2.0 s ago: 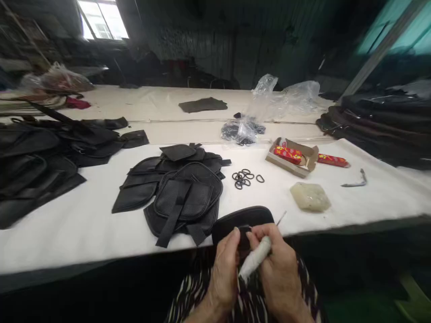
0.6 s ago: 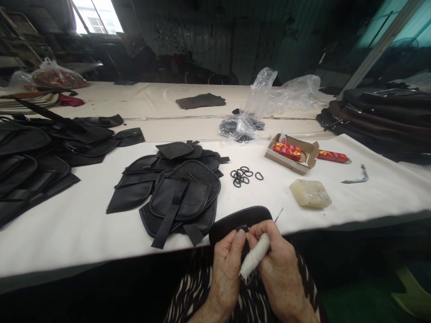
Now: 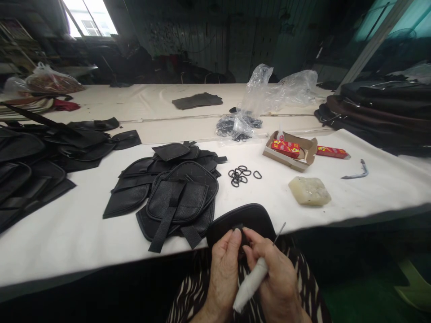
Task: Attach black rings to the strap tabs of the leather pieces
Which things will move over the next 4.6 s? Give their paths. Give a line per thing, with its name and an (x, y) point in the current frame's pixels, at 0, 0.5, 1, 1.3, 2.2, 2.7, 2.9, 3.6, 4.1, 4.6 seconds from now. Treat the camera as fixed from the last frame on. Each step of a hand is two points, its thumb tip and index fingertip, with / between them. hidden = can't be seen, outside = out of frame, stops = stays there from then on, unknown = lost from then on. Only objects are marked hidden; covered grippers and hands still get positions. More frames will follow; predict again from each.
awl with white wrapped handle: (253, 281) (251, 281) (337, 288) (391, 292) (375, 202) (364, 199) (382, 209) (314, 229) (306, 230) (309, 250)
black leather piece with strap tab: (240, 222) (241, 221) (242, 223) (241, 224) (246, 212) (248, 212) (248, 214) (248, 214) (246, 214) (247, 218)
left hand: (242, 228)/(249, 244) (243, 229)/(248, 244) (242, 227)/(251, 235) (244, 228)/(251, 236) (253, 218)/(253, 219) (250, 216)/(253, 219) (250, 216)/(256, 221) (250, 220)/(261, 225) (250, 221)/(263, 229) (246, 220)/(254, 229)
right hand: (250, 252)/(246, 253) (250, 253)/(244, 253) (308, 271)/(297, 242) (351, 253)/(342, 252) (347, 185)/(345, 202) (338, 184)/(337, 199) (351, 190)/(346, 205) (286, 213)/(283, 229) (276, 217)/(275, 231) (273, 238)/(276, 249)

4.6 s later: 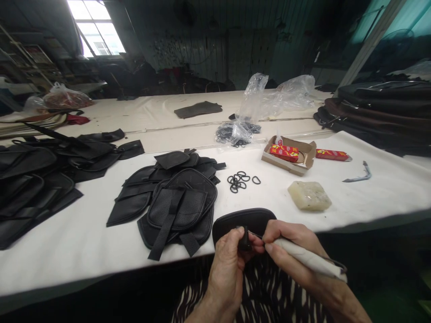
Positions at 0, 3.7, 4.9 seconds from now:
awl with white wrapped handle: (304, 257) (297, 258) (289, 251)
black leather piece with strap tab: (172, 160) (201, 211) (246, 227)
left hand: (243, 227)/(251, 236) (173, 216)/(182, 208) (231, 205)/(233, 220)
right hand: (269, 245)/(272, 256) (270, 237)/(267, 235) (266, 229)/(274, 239)

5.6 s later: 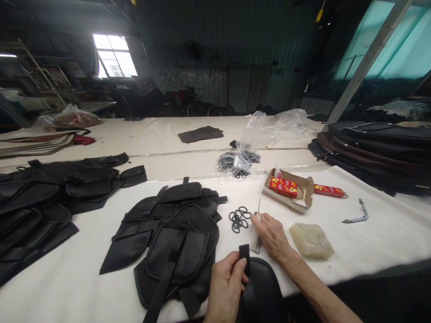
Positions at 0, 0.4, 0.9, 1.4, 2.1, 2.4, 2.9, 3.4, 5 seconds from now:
awl with white wrapped handle: (259, 235) (272, 247) (263, 282) (262, 282) (269, 275) (275, 270) (271, 273) (275, 292) hidden
black leather piece with strap tab: (259, 289) (257, 294) (252, 305) (252, 307) (251, 297) (255, 299) (255, 301) (238, 267) outside
black D-ring: (257, 216) (254, 226) (249, 244) (248, 252) (248, 260) (248, 263) hidden hidden hidden
left hand: (244, 257)/(249, 271) (246, 255)/(247, 264) (249, 256)/(253, 266) (248, 262)/(242, 242) (247, 260)/(249, 253) (248, 261)/(249, 255) (249, 263)/(250, 260) (236, 257)/(256, 288) outside
right hand: (261, 223)/(253, 227) (265, 230)/(261, 231) (260, 255)/(252, 256) (258, 265)/(252, 268) (252, 258)/(260, 263) (254, 255)/(262, 261) (252, 257)/(261, 262) (256, 262)/(264, 269) unknown

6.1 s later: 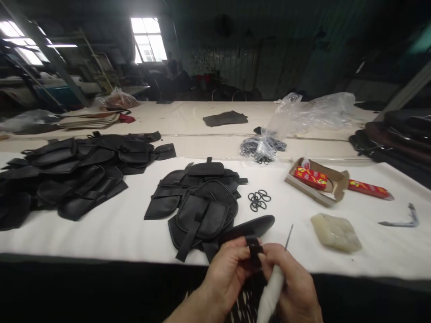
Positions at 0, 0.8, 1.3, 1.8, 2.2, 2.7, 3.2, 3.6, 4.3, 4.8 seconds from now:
awl with white wrapped handle: (272, 291) (273, 276) (271, 277) (269, 276) (291, 272) (295, 263) (283, 296) (259, 294) (255, 288) (262, 273)
black leather piece with strap tab: (248, 231) (250, 236) (251, 237) (252, 237) (252, 239) (255, 252) (251, 237) (253, 239) (251, 235) (244, 236)
black D-ring: hidden hidden hidden hidden (257, 271) (261, 291) (252, 263) hidden hidden hidden
left hand: (261, 255)/(262, 245) (258, 250)/(259, 246) (263, 246)/(269, 246) (262, 244)/(269, 246) (258, 243)/(265, 255) (263, 255)/(268, 275) (253, 240)/(259, 253) (254, 240)/(251, 257) (252, 241)/(256, 257) (252, 243)/(254, 262)
right hand: (266, 264)/(260, 269) (264, 252)/(264, 258) (264, 252)/(265, 264) (264, 252)/(265, 266) (281, 245)/(282, 250) (281, 237)/(284, 247) (274, 262)/(274, 266) (265, 271)/(254, 267) (265, 264)/(252, 261) (259, 249)/(260, 255)

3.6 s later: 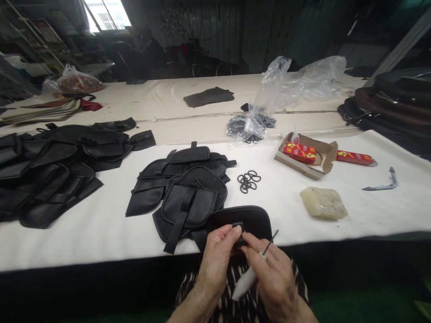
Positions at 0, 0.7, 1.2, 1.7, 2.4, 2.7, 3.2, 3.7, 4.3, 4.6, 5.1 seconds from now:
awl with white wrapped handle: (248, 278) (244, 273) (251, 255) (250, 256) (251, 260) (250, 264) (260, 292) (296, 302) (293, 300) (337, 304) (276, 289)
black leather piece with strap tab: (240, 223) (239, 220) (232, 221) (229, 223) (230, 229) (230, 229) (239, 231) (241, 232) (241, 231) (243, 231) (246, 227)
left hand: (242, 225)/(240, 241) (240, 226)/(245, 240) (240, 227)/(243, 246) (238, 229)/(243, 245) (239, 232)/(244, 252) (239, 232)/(244, 250) (240, 233)/(250, 247) (242, 233)/(250, 250) (241, 233)/(248, 249) (244, 232)/(249, 246) (243, 232)/(245, 243)
right hand: (254, 254)/(242, 252) (253, 248)/(240, 246) (247, 232)/(249, 238) (247, 235)/(248, 239) (245, 241)/(249, 245) (245, 244)/(249, 249) (251, 265)/(258, 267) (268, 307)/(273, 274) outside/(268, 276) (306, 297)/(285, 266) (262, 263)/(250, 251)

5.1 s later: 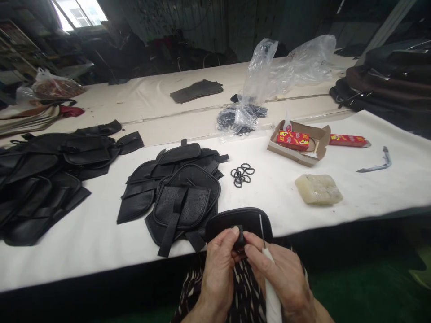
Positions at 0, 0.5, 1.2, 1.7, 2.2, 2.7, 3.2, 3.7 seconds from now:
awl with white wrapped handle: (271, 285) (262, 282) (384, 287) (419, 234) (380, 211) (389, 242) (316, 232) (306, 234)
black leather piece with strap tab: (240, 223) (239, 222) (244, 220) (246, 208) (248, 207) (251, 212) (247, 211) (246, 211)
black D-ring: hidden hidden (244, 239) (245, 227) (246, 226) (249, 230) stops
left hand: (237, 228)/(240, 239) (239, 228)/(244, 242) (245, 221)/(247, 225) (247, 214)/(247, 214) (246, 215)/(251, 215) (245, 214)/(250, 219) (244, 216)/(252, 220) (244, 215)/(254, 221)
right hand: (256, 259)/(243, 248) (247, 253)/(241, 245) (338, 244)/(333, 241) (364, 200)/(365, 215) (341, 189)/(349, 204) (332, 213)/(329, 223) (281, 214)/(278, 224) (271, 217)/(273, 227)

